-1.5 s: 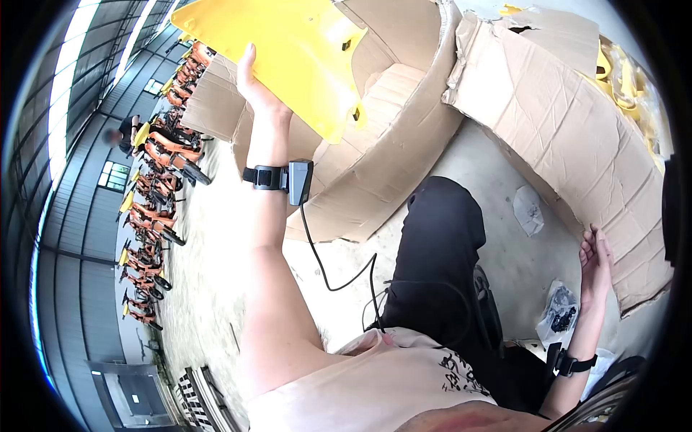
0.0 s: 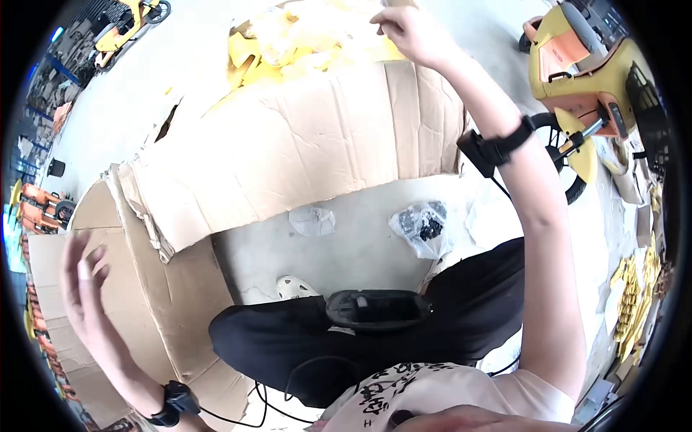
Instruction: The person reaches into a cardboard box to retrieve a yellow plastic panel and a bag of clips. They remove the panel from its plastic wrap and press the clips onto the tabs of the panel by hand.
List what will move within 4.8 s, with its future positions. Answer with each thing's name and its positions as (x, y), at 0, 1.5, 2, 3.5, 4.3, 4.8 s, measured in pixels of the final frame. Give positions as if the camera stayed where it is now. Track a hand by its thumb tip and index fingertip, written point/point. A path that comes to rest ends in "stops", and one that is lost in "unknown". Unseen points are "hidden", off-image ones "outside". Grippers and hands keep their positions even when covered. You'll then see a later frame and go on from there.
yellow plastic panel: hidden hidden hidden (330, 41) (283, 65) (277, 61)
clear plastic wrap: (351, 30) (353, 24) (338, 25) (392, 10) (426, 34) (426, 34)
left hand: (80, 259)/(77, 230) (359, 281)/(361, 257) (359, 287)/(363, 263) (298, 63)/(273, 20) (232, 117)/(216, 92) (263, 138)/(234, 125)
right hand: (388, 24)/(378, 20) (373, 1)/(370, 1) (313, 78)/(308, 62) outside (342, 104)/(356, 73) (272, 87)/(281, 76)

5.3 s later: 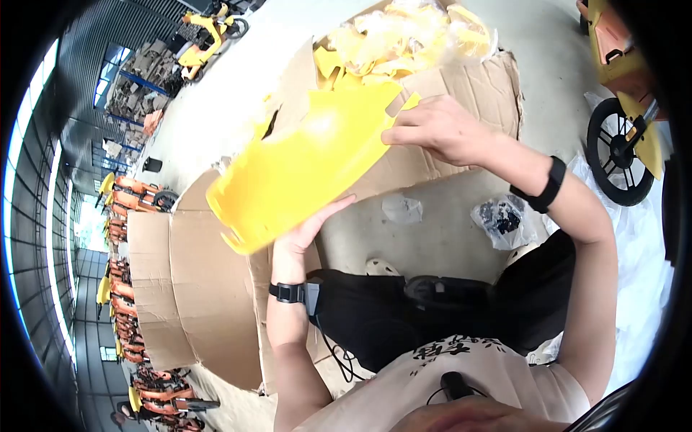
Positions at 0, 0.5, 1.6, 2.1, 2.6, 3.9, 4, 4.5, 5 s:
yellow plastic panel: (308, 164) (399, 216) (402, 201) (392, 204) (393, 210) (406, 206) (409, 206) (412, 203) (409, 199)
small black metal clip: hidden hidden hidden hidden (505, 188) (452, 144) (450, 147) (456, 144) (456, 146)
left hand: (278, 177)/(317, 163) (319, 242)/(368, 223) (363, 240)/(386, 224) (350, 236)/(381, 220) (350, 235)/(380, 219) (393, 268)/(390, 236) (396, 268)/(392, 236) (405, 272)/(395, 238) (416, 267)/(398, 230)
right hand: (412, 136)/(391, 134) (449, 169)/(442, 163) (500, 217)/(502, 216) (501, 210)/(504, 207) (509, 191)/(508, 188) (462, 147)/(454, 136) (460, 150)/(454, 138) (466, 147)/(461, 138) (468, 146)/(461, 142)

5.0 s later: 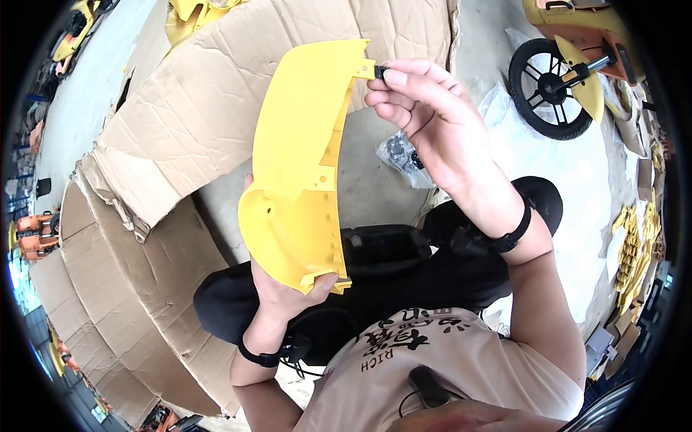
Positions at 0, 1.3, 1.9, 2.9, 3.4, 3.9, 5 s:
yellow plastic panel: (301, 164) (302, 162) (326, 199) (339, 235) (295, 205) (286, 198) (239, 212)
small black metal clip: (379, 72) (375, 74) (403, 77) (298, 117) (234, 97) (268, 85) hidden
left hand: (333, 265)/(293, 214) (337, 254)/(296, 203) (314, 296)/(302, 248) (306, 239)/(297, 189) (240, 213)/(248, 172) (252, 208)/(243, 154) (242, 214)/(186, 185)
right hand: (403, 72)/(387, 66) (397, 78)/(382, 73) (419, 91)/(386, 20) (325, 152)/(292, 112) (420, 148)/(418, 146) (418, 142)/(419, 142) (291, 207)/(274, 197)

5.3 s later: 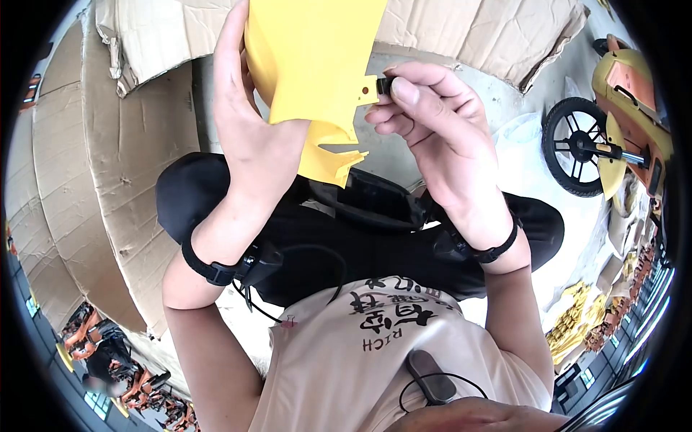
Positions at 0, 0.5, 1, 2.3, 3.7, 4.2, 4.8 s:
yellow plastic panel: (316, 65) (326, 67) (348, 84) (309, 81) (359, 110) (366, 123) (368, 135)
small black metal clip: (385, 85) (378, 98) (379, 127) (284, 14) (318, 61) (324, 62) (342, 75)
small black metal clip: hidden hidden hidden hidden (456, 93) (429, 121) (429, 122)
left hand: (320, 67)/outside (317, 61)/outside (327, 68)/outside (257, 45)/(240, 9) (311, 68)/(321, 42) (318, 73)/(349, 72) (326, 87)/(343, 51)
right hand: (411, 88)/(391, 69) (395, 101)/(381, 79) (421, 100)/(365, 81) (447, 123)/(450, 122) (471, 106)/(450, 76) (432, 144)/(424, 97) (419, 149)/(439, 103)

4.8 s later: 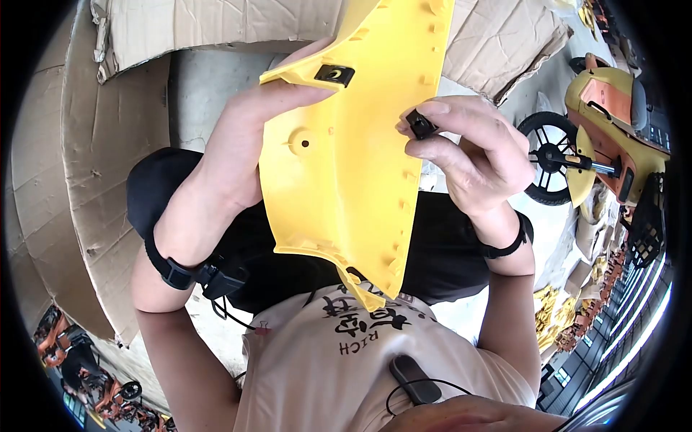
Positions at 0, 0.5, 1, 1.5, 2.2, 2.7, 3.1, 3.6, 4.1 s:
yellow plastic panel: (355, 135) (354, 133) (346, 133) (346, 132) (345, 134) (342, 135) (354, 147) (353, 144) (327, 110)
small black metal clip: (334, 75) (337, 82) (342, 80) (341, 79) (347, 83) (350, 81) (376, 97) (370, 99) hidden
small black metal clip: (419, 124) (423, 102) (405, 112) (395, 121) (385, 123) (372, 134) (368, 121) (363, 126) (395, 128)
small black metal clip: hidden hidden hidden hidden (375, 124) (362, 132) (345, 134) (327, 135) (323, 138)
left hand: (321, 83)/(336, 52) (320, 92)/(327, 55) (325, 88)/(330, 55) (326, 87)/(336, 55) (330, 89)/(336, 52) (318, 85)/(331, 83) (361, 112)/(344, 65) (346, 115)/(340, 64) (281, 64)/(302, 55)
right hand: (407, 151)/(431, 107) (421, 115)/(418, 84) (413, 119)/(407, 94) (402, 137)/(403, 111) (399, 129)/(400, 118) (383, 131)/(380, 113) (375, 123)/(395, 87) (378, 132)/(402, 103) (412, 133)/(400, 115)

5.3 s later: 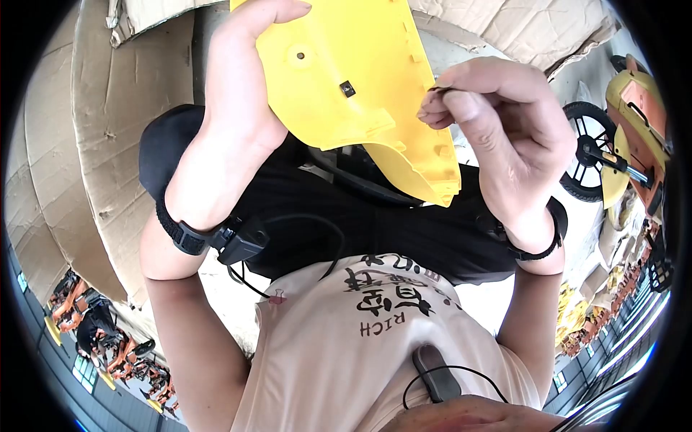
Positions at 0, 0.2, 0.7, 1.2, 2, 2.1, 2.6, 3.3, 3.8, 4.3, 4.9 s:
yellow plastic panel: (346, 54) (348, 56) (348, 60) (348, 65) (360, 72) (361, 74) (364, 76) (322, 39) (321, 32) (311, 27) (308, 31)
small black metal clip: (439, 90) (411, 104) (396, 124) (386, 130) (372, 166) (371, 169) (392, 162) (310, 61) (293, 58) (283, 43) (285, 45)
small black metal clip: (347, 89) (347, 91) (345, 92) (340, 98) (344, 101) (345, 105) (351, 111) (477, 87) (480, 72) (495, 77) (467, 97)
left hand: (301, 3)/outside (304, 4)/outside (306, 8)/outside (313, 13)/(335, 5) (320, 17)/(343, 14) (324, 19)/(346, 16) (326, 25)/(339, 17) outside outside outside outside
right hand: (465, 100)/(462, 64) (432, 124)/(426, 90) (418, 129)/(411, 104) (407, 139)/(396, 111) (390, 157)/(359, 143) (386, 157)/(356, 143) (369, 109)/(358, 95) (499, 83)/(455, 56) (499, 75)/(465, 46) (511, 78)/(478, 49) (481, 98)/(471, 75)

